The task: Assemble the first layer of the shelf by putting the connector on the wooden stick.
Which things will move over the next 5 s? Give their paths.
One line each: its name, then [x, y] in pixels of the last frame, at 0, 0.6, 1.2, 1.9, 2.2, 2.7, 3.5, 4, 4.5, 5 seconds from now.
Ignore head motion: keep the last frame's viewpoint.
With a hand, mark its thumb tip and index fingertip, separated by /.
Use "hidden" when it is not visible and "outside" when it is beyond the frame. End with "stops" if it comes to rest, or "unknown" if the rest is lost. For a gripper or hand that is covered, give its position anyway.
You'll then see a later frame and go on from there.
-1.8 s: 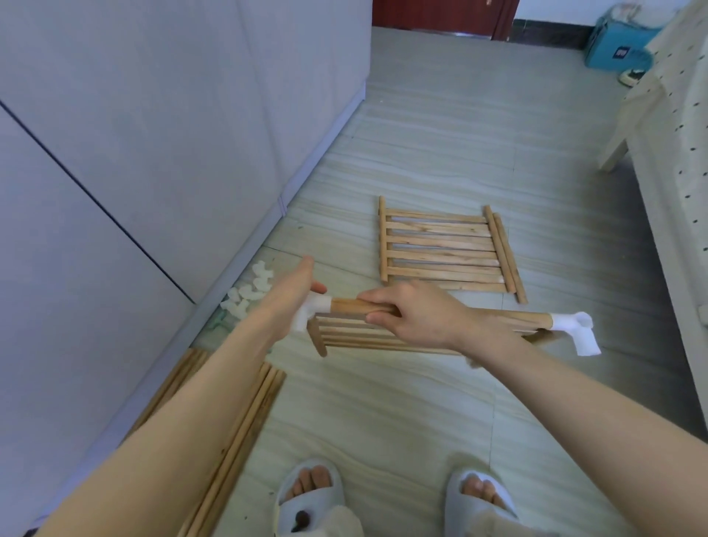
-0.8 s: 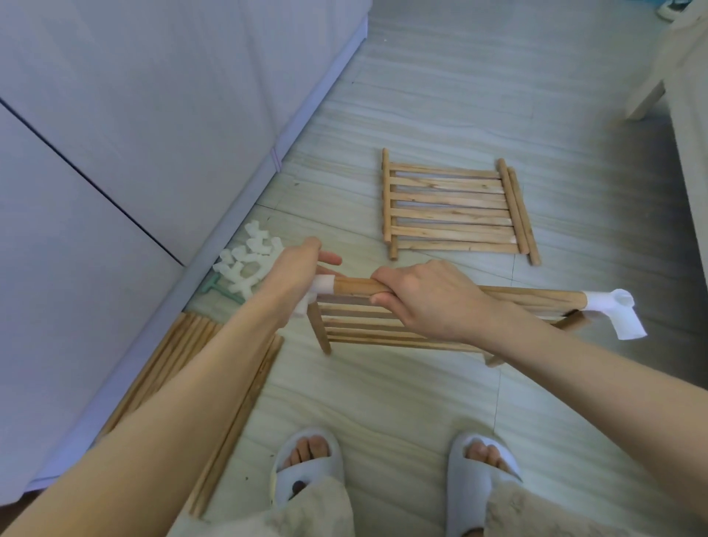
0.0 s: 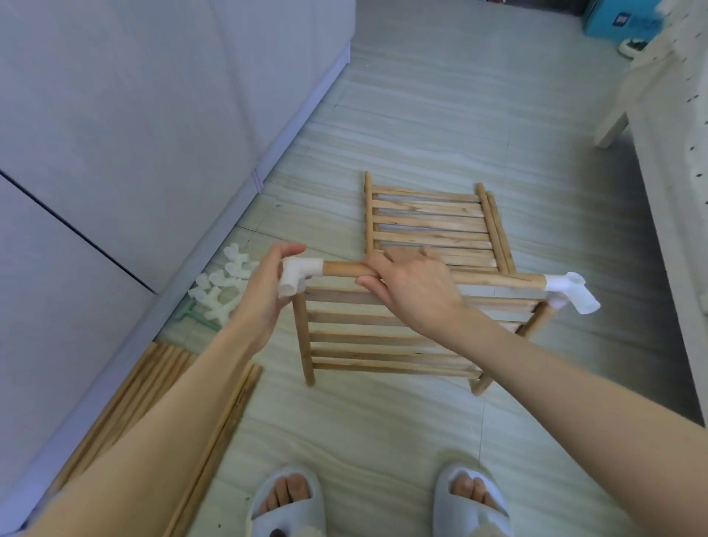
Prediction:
slatted wooden shelf panel: [409, 332] [408, 354] [426, 361] [418, 362] [416, 362] [392, 299] [436, 341] [433, 342] [451, 358] [452, 366]
white plastic connector: [298, 272] [317, 288] [337, 300] [344, 283] [346, 280] [384, 204] [569, 255] [579, 266] [611, 291] [631, 306]
white plastic connector: hidden hidden [250, 297] [253, 296] [257, 303] [257, 253] [290, 278] [319, 283] [346, 286] [357, 293]
left hand: [283, 243]/[311, 249] [322, 303]/[320, 294] [276, 320]/[272, 301] [259, 315]/[256, 302] [272, 316]/[261, 312] [263, 255]/[262, 250] [299, 277]/[304, 251] [327, 282]/[335, 258] [352, 275]/[361, 263] [335, 270]/[362, 268]
right hand: [357, 273]/[365, 261] [363, 296]/[359, 273] [364, 378]/[358, 353] [358, 401]/[351, 363] [374, 393]/[352, 355] [350, 330]/[352, 270] [381, 316]/[450, 261] [384, 319]/[457, 266] [423, 282]/[437, 257] [394, 297]/[404, 281]

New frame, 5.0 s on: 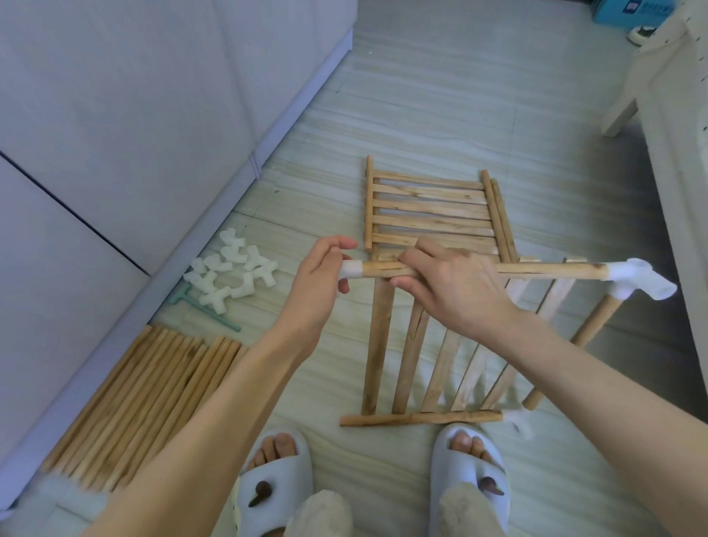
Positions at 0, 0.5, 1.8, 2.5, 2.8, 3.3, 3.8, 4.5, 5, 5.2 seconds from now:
slatted wooden shelf panel: [448, 345] [449, 352] [389, 306] [400, 283] [395, 286] [397, 338] [427, 367] [407, 372] [401, 361] [398, 358]
white plastic connector: [638, 278] [652, 292] [557, 259] [562, 236] [539, 310] [506, 420] [518, 451] [513, 450] [505, 442] [498, 446]
white plastic connector: [350, 269] [355, 273] [274, 230] [320, 178] [393, 129] [535, 244] [553, 296] [544, 312] [545, 300] [547, 295]
round wooden stick: [194, 426] [194, 426] [203, 424] [234, 272] [238, 199] [394, 288] [412, 346] [423, 328] [421, 298] [408, 289]
left hand: [327, 246]/[355, 243] [339, 252]/[367, 243] [243, 382]/[238, 369] [278, 252]/[283, 251] [318, 177]/[326, 180] [441, 258]/[437, 245] [470, 301]/[462, 291] [510, 309]/[497, 286] [475, 302]/[483, 259] [347, 271]/[358, 246]
right hand: [388, 273]/[399, 258] [393, 280]/[405, 264] [312, 233]/[315, 208] [349, 184]/[344, 168] [418, 146]/[412, 142] [526, 278]/[515, 263] [573, 285]/[548, 278] [568, 300]/[539, 304] [575, 285]/[543, 288] [575, 280]/[544, 283]

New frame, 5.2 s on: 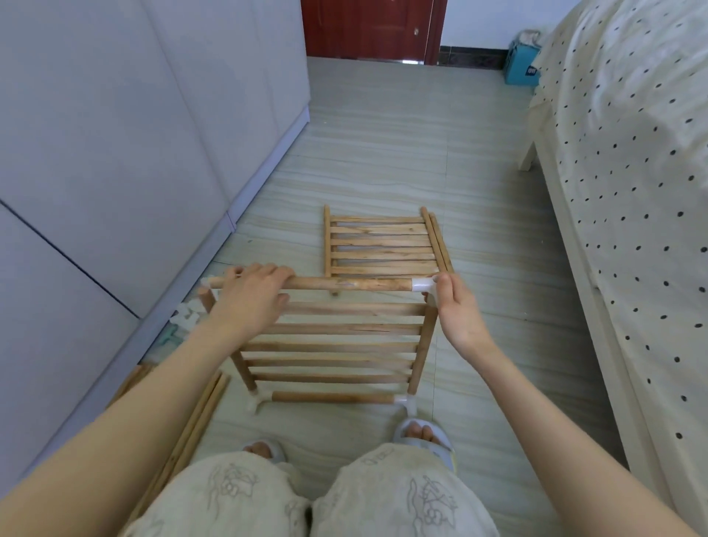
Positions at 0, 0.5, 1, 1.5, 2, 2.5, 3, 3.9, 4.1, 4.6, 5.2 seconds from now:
slatted wooden shelf panel: [330, 345] [318, 342] [334, 294] [325, 278] [330, 279] [337, 289] [341, 294] [343, 294] [344, 294] [338, 291] [329, 287]
white plastic connector: [406, 401] [390, 366] [377, 336] [358, 306] hidden hidden hidden hidden hidden hidden [372, 316]
white plastic connector: [425, 286] [440, 285] [451, 250] [432, 238] [414, 227] [448, 242] [454, 242] [452, 238] [452, 238] [446, 236] [433, 230]
round wooden stick: [310, 283] [323, 282] [356, 249] [350, 227] [352, 233] [353, 254] [355, 258] [354, 252] [353, 251] [350, 251] [341, 244]
white plastic connector: hidden hidden hidden [220, 314] [222, 292] [208, 274] [233, 262] [230, 254] [231, 252] [234, 253] [223, 254]
left hand: [288, 287]/[296, 269] [219, 295]/[235, 277] [227, 286]/[229, 266] [226, 328]/[222, 308] [212, 289]/[222, 282] [214, 251]/[212, 263] [222, 241]/[231, 265] [221, 232]/[238, 253] [228, 231]/[245, 248] [228, 233]/[246, 242] [231, 242]/[241, 246]
right hand: [440, 273]/[425, 279] [290, 326]/[281, 312] [290, 265]/[292, 259] [298, 259]/[301, 256] [300, 267]/[298, 260] [285, 272]/[283, 269] [286, 276]/[284, 273] [286, 270]/[284, 266] [286, 269]/[284, 266] [285, 285]/[280, 269] [278, 247]/[286, 240]

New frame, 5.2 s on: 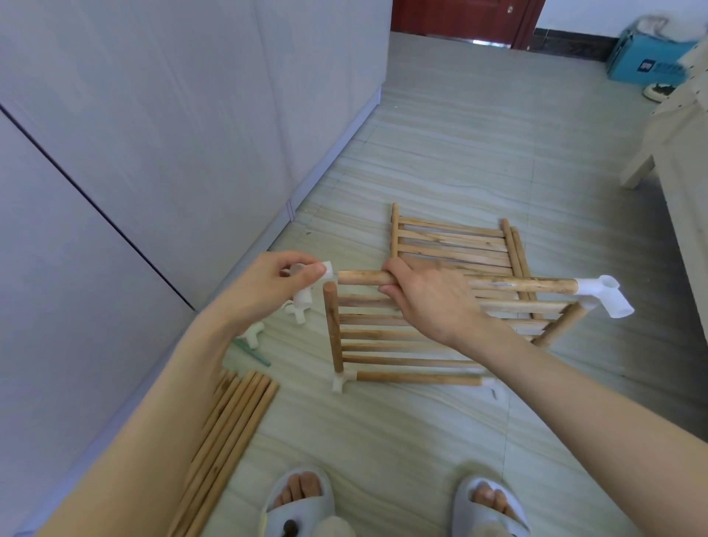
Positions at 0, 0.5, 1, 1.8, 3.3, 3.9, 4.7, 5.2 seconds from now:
slatted wooden shelf panel: [434, 334] [436, 332] [437, 341] [430, 333] [430, 342] [433, 344] [429, 337] [472, 370]
white plastic connector: [491, 385] [489, 384] [487, 389] [483, 397] [477, 409] [472, 419] [425, 432] [454, 458]
white plastic connector: [605, 293] [609, 296] [615, 311] [622, 316] hidden hidden [609, 349] outside
round wooden stick: [457, 282] [466, 282] [471, 292] [482, 277] [460, 282] [474, 280] [522, 276] [642, 345]
white plastic connector: [313, 276] [333, 272] [348, 279] [350, 254] [365, 275] [374, 279] [417, 227] [544, 256]
left hand: [325, 263]/[333, 268] [341, 262]/[349, 245] [344, 260]/[323, 221] [362, 280]/[354, 262] [377, 289]/[369, 275] [375, 289]/[372, 283] [406, 253]/[396, 224] [485, 281]/[487, 249]
right hand: [378, 275]/[383, 264] [384, 279]/[391, 268] [388, 293]/[393, 281] [395, 263]/[393, 254] [347, 264]/[378, 274] [357, 266]/[374, 274] [398, 206]/[418, 227] [523, 216]/[547, 257]

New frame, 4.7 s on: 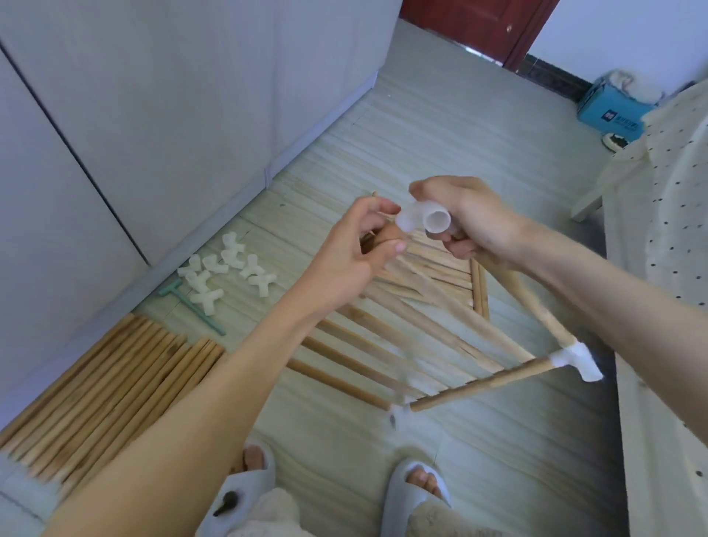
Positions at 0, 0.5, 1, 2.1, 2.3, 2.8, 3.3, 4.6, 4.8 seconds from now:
slatted wooden shelf panel: [415, 327] [451, 361] [479, 379] [429, 377] [429, 383] [430, 391] [432, 400] [427, 352] [400, 352]
white plastic connector: [398, 415] [445, 455] [474, 475] [504, 474] [512, 476] [511, 461] [531, 502] [502, 440] [471, 441]
white plastic connector: [579, 359] [623, 448] [640, 492] [615, 389] [617, 399] [620, 409] [618, 414] [560, 317] [507, 297]
round wooden stick: [514, 282] [571, 346] [585, 388] [469, 331] [472, 344] [474, 356] [468, 355] [445, 275] [420, 270]
white plastic connector: [424, 218] [499, 259] [498, 282] [331, 290] [339, 304] [336, 315] [331, 308] [329, 243] [327, 245]
left hand: [406, 242]/[402, 211] [479, 282]/[488, 252] [516, 306]/[542, 280] [330, 230]/[353, 257] [387, 247]/[376, 289] [376, 269]/[373, 301] [370, 282]/[378, 296] [335, 242]/[356, 255] [335, 246]/[336, 254]
right hand: [408, 193]/[426, 218] [529, 227]/[545, 269] [560, 250]/[501, 289] [388, 311]/[389, 313] [395, 326]/[422, 343] [399, 345]/[428, 346] [428, 331]/[442, 350] [553, 326]/[519, 326] [485, 317]/[487, 313]

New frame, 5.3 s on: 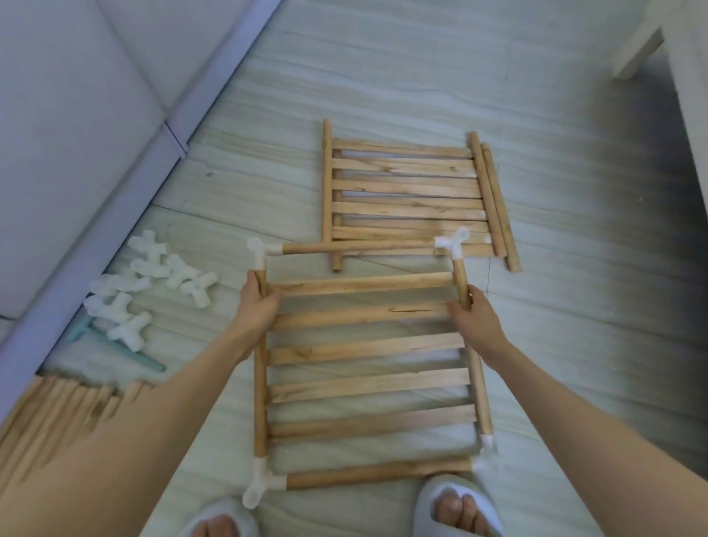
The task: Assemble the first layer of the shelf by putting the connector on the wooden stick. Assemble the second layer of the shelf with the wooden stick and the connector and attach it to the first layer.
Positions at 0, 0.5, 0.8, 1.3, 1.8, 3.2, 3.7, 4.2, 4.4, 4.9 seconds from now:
slatted wooden shelf panel: [368, 352] [375, 355] [377, 386] [366, 336] [368, 332] stops
white plastic connector: [486, 460] [516, 484] [534, 525] [476, 439] [477, 431] [468, 438] stops
white plastic connector: [454, 241] [478, 228] [462, 273] [451, 237] [453, 238] [446, 240] stops
round wooden stick: [360, 246] [373, 222] [370, 273] [366, 234] [370, 234] [376, 234] stops
white plastic connector: [262, 250] [267, 219] [276, 274] [280, 232] [280, 234] [263, 237] [263, 237] [263, 237] [263, 237] hidden
bundle of wooden sticks: [39, 426] [39, 426] [39, 426] [39, 426] [39, 426] outside [9, 466] [26, 401] [67, 375] [244, 398]
left hand: [276, 286]/[257, 271] [272, 301]/[273, 296] [280, 339]/[273, 339] [280, 294]/[286, 290] [250, 376]/[251, 351] [52, 440]/[14, 422] [62, 442]/[35, 415] [61, 374]/[49, 348] [99, 327]/[88, 303] [278, 337]/[277, 321]
right hand: [451, 299]/[456, 293] [476, 325]/[481, 323] [473, 356]/[476, 358] [449, 314]/[450, 309] [377, 398]/[380, 365] [201, 434]/[217, 385] [144, 454]/[137, 461] [129, 426]/[136, 420] [116, 388]/[140, 356] [363, 403]/[367, 401]

